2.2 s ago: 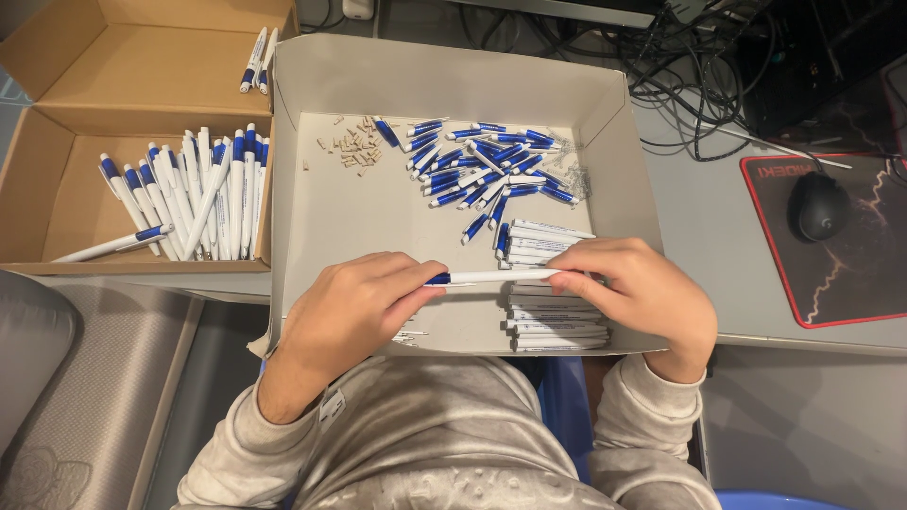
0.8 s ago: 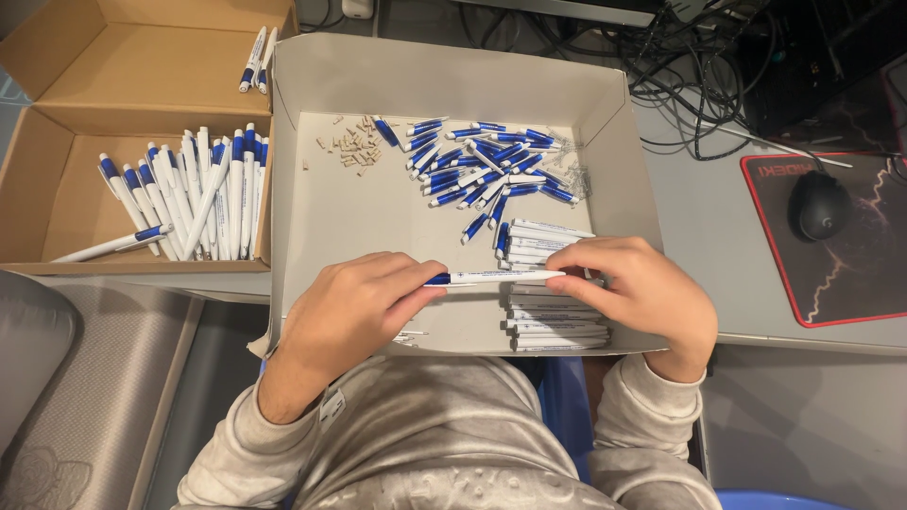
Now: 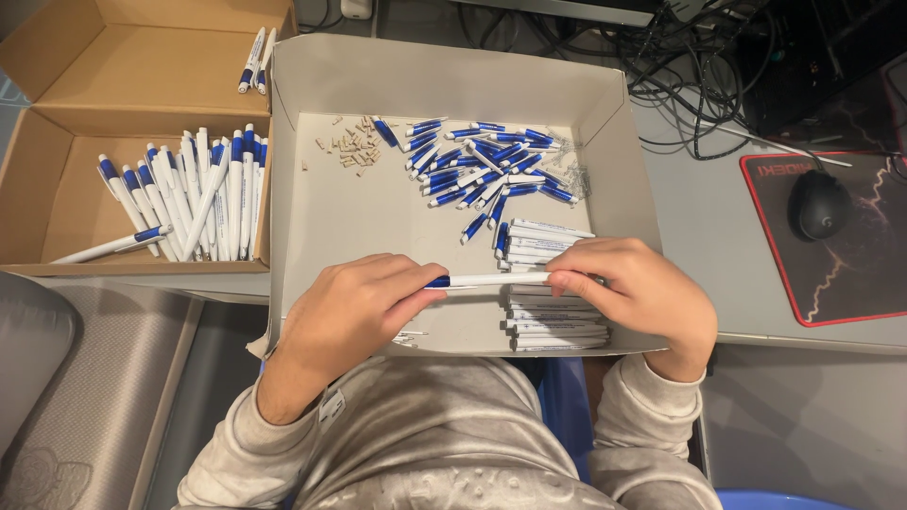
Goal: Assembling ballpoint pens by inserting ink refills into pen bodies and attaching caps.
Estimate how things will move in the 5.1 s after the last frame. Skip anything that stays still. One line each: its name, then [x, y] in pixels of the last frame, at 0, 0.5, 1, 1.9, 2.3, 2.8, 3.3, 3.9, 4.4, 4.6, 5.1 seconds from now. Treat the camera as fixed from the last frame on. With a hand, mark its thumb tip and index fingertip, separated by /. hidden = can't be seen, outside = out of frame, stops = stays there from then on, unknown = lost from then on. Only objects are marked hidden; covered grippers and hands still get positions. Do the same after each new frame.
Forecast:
white pen with blue grip: [490, 279] [490, 279] [489, 279] [489, 280] [489, 279] [490, 281] [476, 283] [154, 102] [210, 159] [234, 173] [234, 173]
left hand: [434, 289]/[446, 275] [432, 288]/[446, 274] [433, 288]/[443, 273] [432, 287]/[444, 273] [432, 287]/[444, 273] [433, 288]/[444, 276] [430, 295]/[444, 281] [39, 55]/[71, 29] [200, 120]/[188, 100] [223, 133]/[200, 108] [220, 132]/[190, 99]

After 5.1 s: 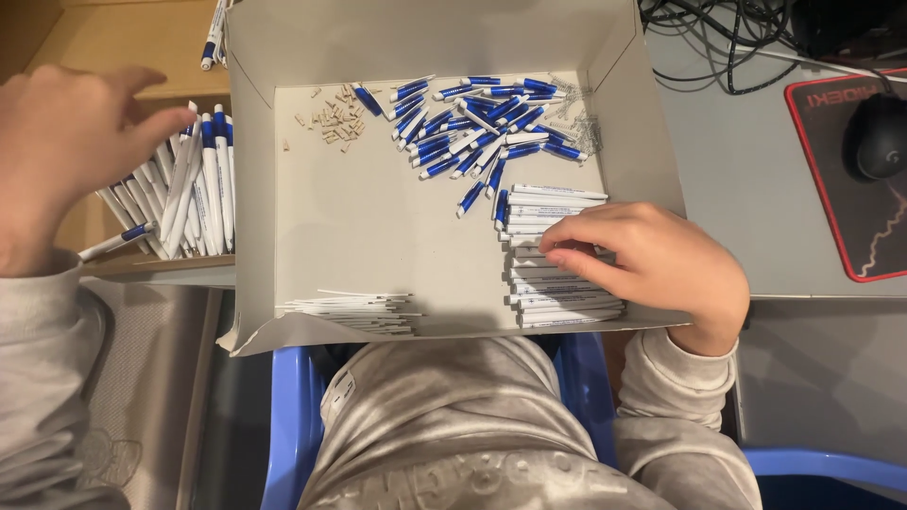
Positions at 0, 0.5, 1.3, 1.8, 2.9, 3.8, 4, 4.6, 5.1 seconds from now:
thin white ink refill: hidden hidden hidden [382, 207] hidden [378, 141] [378, 140] [378, 140] [380, 131]
blue pen cap with white clip: [564, 150] [564, 150] [564, 150] [564, 150] [564, 150] [564, 150] [564, 150] [565, 134] [580, 103]
left hand: [190, 114]/[155, 79] [353, 297]/[360, 287] [362, 284]/[338, 291] [365, 214]/[347, 237] [377, 153]/[366, 160] [347, 140]/[334, 150] [345, 143]/[335, 152] [343, 144]/[338, 153] [358, 138]/[340, 143]
right hand: [555, 256]/[549, 255] [558, 259]/[550, 256] [556, 254]/[548, 252] [556, 254]/[548, 251] [556, 256]/[539, 243] [585, 160]/[599, 148] [583, 170]/[599, 147] [603, 121]/[615, 125] [660, 82]/[639, 102]

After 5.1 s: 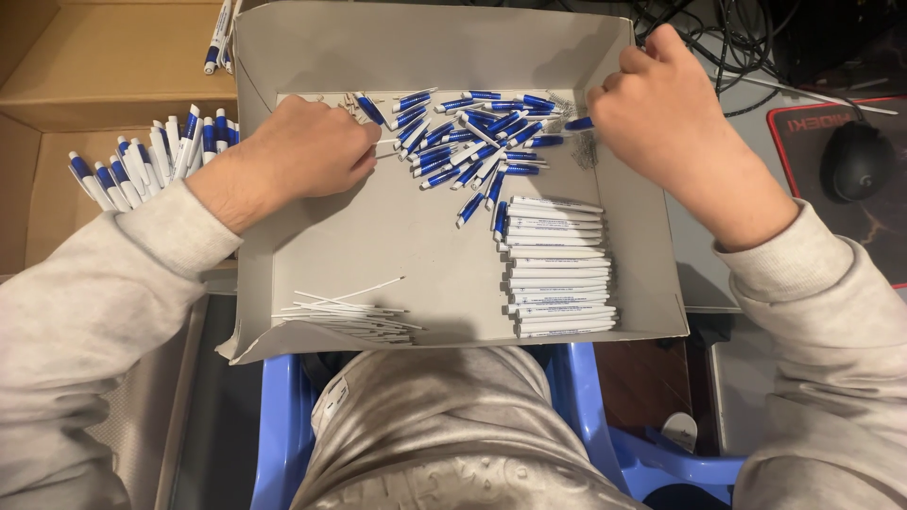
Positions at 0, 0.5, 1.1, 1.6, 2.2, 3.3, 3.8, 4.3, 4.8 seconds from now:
thin white ink refill: [383, 142] [381, 139] [425, 173] [459, 208] [462, 212] [447, 212] [435, 209] [439, 213] [447, 225]
white pen barrel: hidden hidden hidden hidden hidden [547, 203] [540, 187] [536, 168] [497, 229]
blue pen cap with white clip: [581, 123] [575, 106] hidden hidden hidden hidden hidden hidden hidden
small metal spring: hidden hidden hidden [510, 189] [500, 199] [454, 212] [446, 209] [447, 213] [456, 225]
left hand: [362, 148]/[343, 151] [358, 148]/[345, 153] [413, 185]/[401, 202] [445, 223]/[429, 226] [447, 228]/[422, 230] [430, 216]/[412, 215] [421, 215]/[428, 208] [416, 212]/[425, 212] [424, 225]/[438, 215]
right hand: [655, 105]/[635, 124] [608, 94]/[625, 98] [558, 128]/[565, 131] [518, 184]/[526, 189] [505, 195]/[516, 199] [542, 194]/[550, 197] [556, 194]/[553, 185] [531, 175]/[524, 173] [493, 234]/[485, 230]

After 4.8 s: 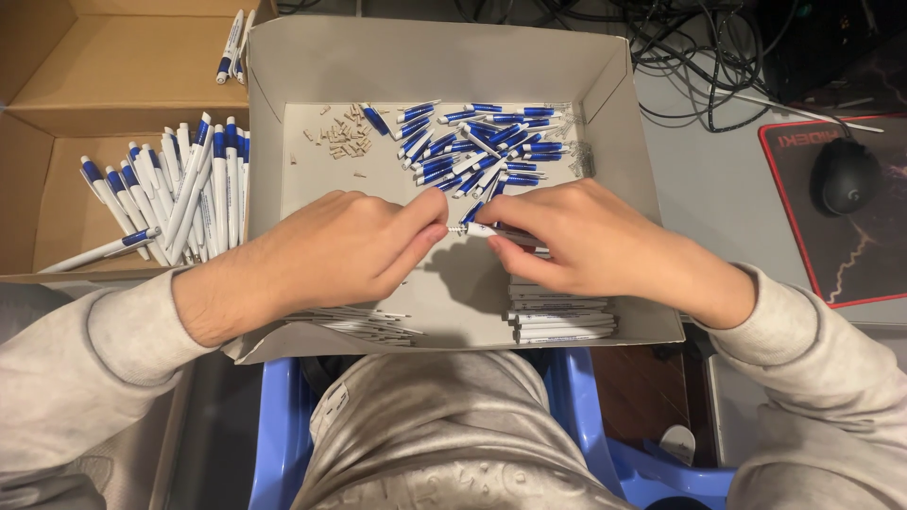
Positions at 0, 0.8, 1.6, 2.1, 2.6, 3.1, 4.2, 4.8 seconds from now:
white pen barrel: [499, 234] [472, 234] [471, 258] [473, 261] [474, 263] [473, 264] [476, 258] [463, 266]
left hand: [429, 229]/[442, 220] [483, 192]/[498, 165] [353, 158]/[346, 160] [354, 177]/[359, 169] [382, 174]/[384, 172] [472, 248]/[473, 252] [470, 259]/[464, 266] [463, 257]/[472, 260]
right hand: [496, 238]/[487, 235] [478, 250]/[455, 228] [482, 264]/[460, 251] [478, 266]/[467, 261] [475, 268]/[465, 267] [481, 271]/[472, 267] [485, 267]/[481, 263] [545, 178]/[535, 174]

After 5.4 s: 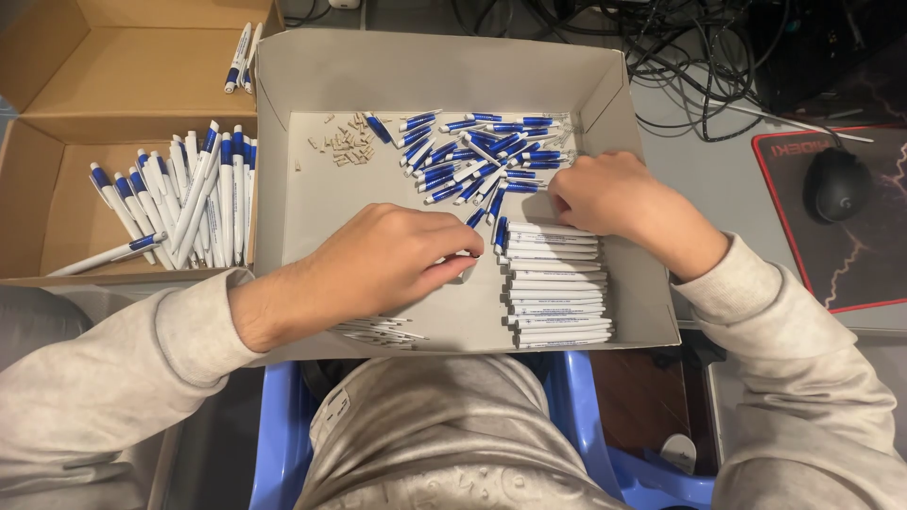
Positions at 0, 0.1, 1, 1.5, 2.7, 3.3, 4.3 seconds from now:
white pen barrel: [462, 266] [461, 267] [470, 261] [464, 264] [473, 261] [472, 263] [454, 220]
blue pen cap with white clip: hidden [523, 187] [525, 186] [531, 200] [502, 236] [498, 246] [524, 215]
left hand: [467, 258]/[478, 255] [467, 259]/[478, 254] [466, 263]/[474, 252] [463, 265]/[472, 260] [462, 265]/[469, 260] [460, 270]/[464, 270] [439, 225]/[442, 222]
right hand: [566, 220]/[571, 214] [569, 219]/[571, 215] [541, 201]/[529, 183] [547, 206]/[542, 197] [507, 241]/[500, 224] [504, 251]/[493, 236] [522, 227]/[519, 206]

